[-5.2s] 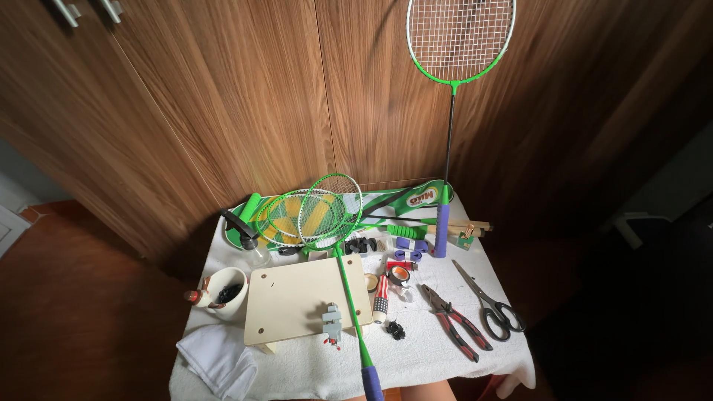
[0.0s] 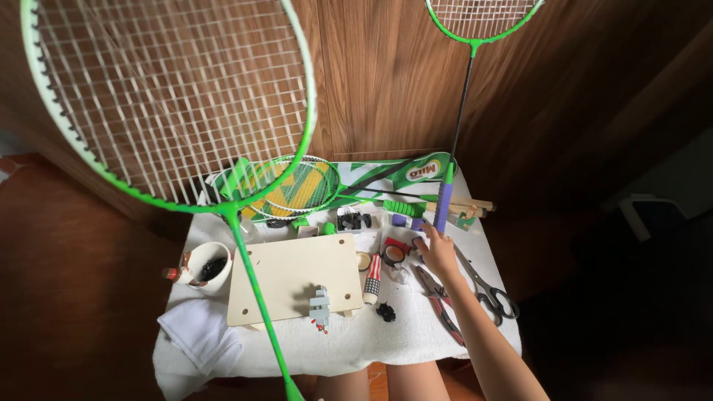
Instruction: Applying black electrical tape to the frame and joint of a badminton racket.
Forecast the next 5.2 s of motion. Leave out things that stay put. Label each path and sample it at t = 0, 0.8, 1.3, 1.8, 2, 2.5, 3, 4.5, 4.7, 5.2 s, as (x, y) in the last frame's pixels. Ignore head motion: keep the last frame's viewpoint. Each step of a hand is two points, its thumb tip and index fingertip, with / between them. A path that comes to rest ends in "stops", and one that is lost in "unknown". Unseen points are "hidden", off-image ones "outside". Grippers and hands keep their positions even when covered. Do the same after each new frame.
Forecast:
green-shafted badminton racket with purple grip: hidden hidden (327, 152) (331, 112) (371, 71) (361, 63) (345, 71) (232, 80) (227, 89) (242, 62)
roll of black electrical tape: (393, 254) (408, 246) (413, 232) (410, 248) (408, 254) (431, 246) (410, 234) (348, 266) (353, 282) (386, 313)
right hand: (415, 242)/(420, 228) (407, 252)/(405, 254) (418, 247)/(409, 242) (424, 243)/(408, 249) (426, 246)/(406, 249) (442, 243)/(425, 243) (410, 244)/(404, 244) (405, 277)/(394, 269) (402, 278)/(391, 262) (403, 321)/(388, 293)

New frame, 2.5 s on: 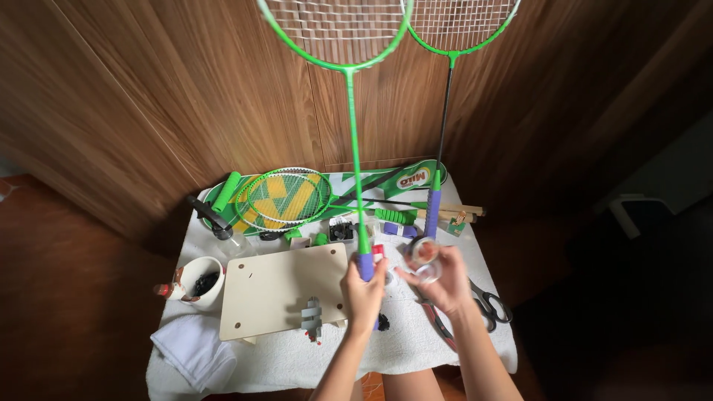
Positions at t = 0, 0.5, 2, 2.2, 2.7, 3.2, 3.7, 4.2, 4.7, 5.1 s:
green-shafted badminton racket with purple grip: (349, 74) (333, 82) (222, 93) (217, 101) (231, 76) (154, 77) (315, 61) (340, 72) (226, 85) (259, 95)
roll of black electrical tape: (423, 251) (403, 239) (341, 272) (347, 289) (380, 318) (390, 354) (391, 347) (378, 323) (370, 322) (375, 327)
left hand: (387, 260)/(377, 260) (376, 248)/(368, 246) (348, 279)/(330, 284) (347, 299)/(330, 306) (363, 344)/(348, 339) (366, 373)/(348, 360) (400, 374)/(374, 361) (389, 343)/(368, 331) (376, 340)/(355, 332) (387, 347)/(363, 336)
right hand: (434, 247)/(418, 247) (403, 249)/(397, 249) (400, 283)/(389, 275) (397, 283)/(385, 268) (397, 325)/(381, 298) (404, 365)/(411, 320) (408, 353)/(398, 336) (403, 331)/(403, 325) (387, 348)/(391, 304) (391, 339)/(389, 337)

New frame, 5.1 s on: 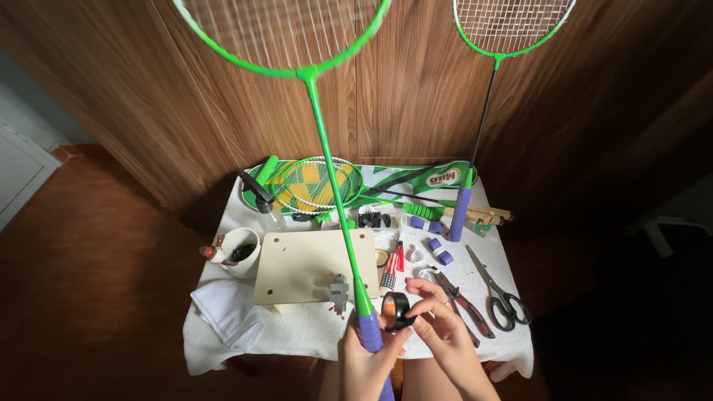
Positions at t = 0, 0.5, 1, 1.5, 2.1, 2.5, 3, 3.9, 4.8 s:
green-shafted badminton racket with purple grip: (310, 78) (404, 213) (394, 250) (384, 235) (390, 250) (382, 248) (382, 248) (388, 255) (390, 256)
roll of black electrical tape: (396, 311) (403, 332) (392, 347) (424, 310) (423, 291) (422, 288) (417, 288) (424, 277) (421, 277)
left hand: (407, 331)/(384, 318) (406, 381)/(384, 346) (356, 324)/(370, 307) (384, 265)/(397, 270) (381, 281)/(384, 267) (398, 290)/(397, 283) (392, 289)/(393, 282) (381, 284)/(387, 269) (384, 282)/(389, 270)
right hand: (412, 322)/(410, 320) (410, 313)/(403, 313) (406, 326)/(394, 331) (435, 287)/(420, 290) (410, 305)/(413, 282) (402, 322)/(415, 278) (405, 295)/(400, 278) (401, 279)/(400, 270) (396, 279)/(396, 270)

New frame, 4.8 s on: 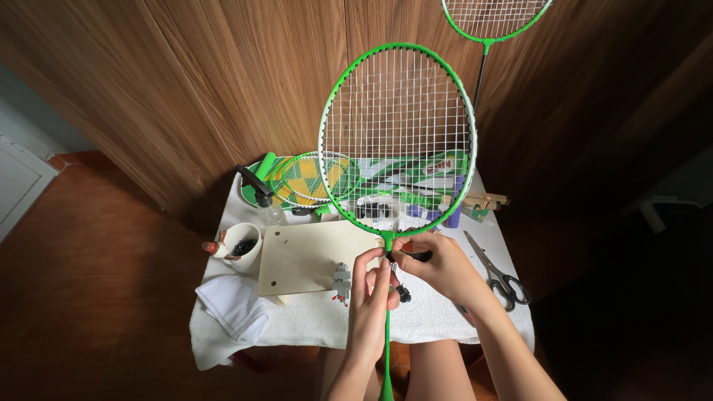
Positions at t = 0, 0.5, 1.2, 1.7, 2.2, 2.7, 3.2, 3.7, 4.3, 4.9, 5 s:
green-shafted badminton racket with purple grip: (389, 238) (388, 239) (387, 238) (387, 240) (386, 240) (387, 244) (384, 249) (376, 232) (380, 218) (385, 222) (380, 218)
roll of black electrical tape: (419, 256) (418, 256) (417, 256) (418, 256) (416, 256) (414, 261) (414, 260) (415, 251) (419, 238) stops
left hand: (384, 263)/(389, 252) (384, 264)/(388, 252) (384, 263)/(387, 253) (378, 260)/(390, 252) (375, 259)/(389, 255) (391, 273)/(391, 280) (388, 274)/(394, 280) (375, 260)/(389, 271) (382, 245)/(388, 255) stops
right hand: (395, 259)/(395, 251) (396, 260)/(394, 250) (394, 259)/(397, 249) (395, 260)/(395, 253) (394, 260)/(392, 251) (409, 281)/(403, 249) (409, 281)/(419, 267) (410, 274)/(418, 265) (419, 250)/(420, 235) (425, 246)/(421, 228) (425, 242)/(422, 225)

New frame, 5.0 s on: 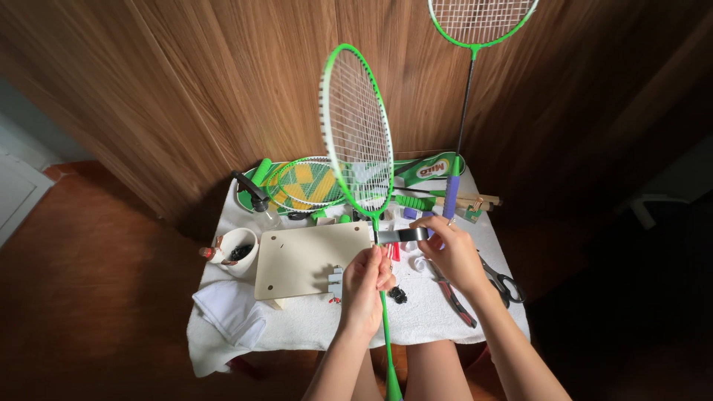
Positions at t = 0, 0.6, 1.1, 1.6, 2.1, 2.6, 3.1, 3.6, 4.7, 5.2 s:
green-shafted badminton racket with purple grip: (374, 219) (369, 155) (375, 219) (369, 233) (370, 238) (367, 229) (362, 227) (371, 228) (377, 222) (375, 223)
roll of black electrical tape: (412, 234) (411, 176) (416, 240) (412, 255) (415, 267) (417, 260) (413, 255) stops
left hand: (376, 247)/(385, 258) (367, 180)/(381, 191) (369, 246)/(386, 259) (370, 260)/(380, 274) (368, 265)/(379, 278) (372, 263)/(382, 262) (363, 261)/(378, 264) (376, 266)/(382, 269) (378, 256)/(390, 261) (381, 261)/(391, 266)
right hand: (419, 242)/(416, 226) (418, 189)/(419, 169) (423, 252)/(423, 232) (416, 268)/(417, 251) (421, 277)/(417, 260) (424, 270)/(425, 255) (418, 267)/(420, 248) (422, 266)/(424, 253) (423, 262)/(424, 243) (420, 262)/(426, 243)

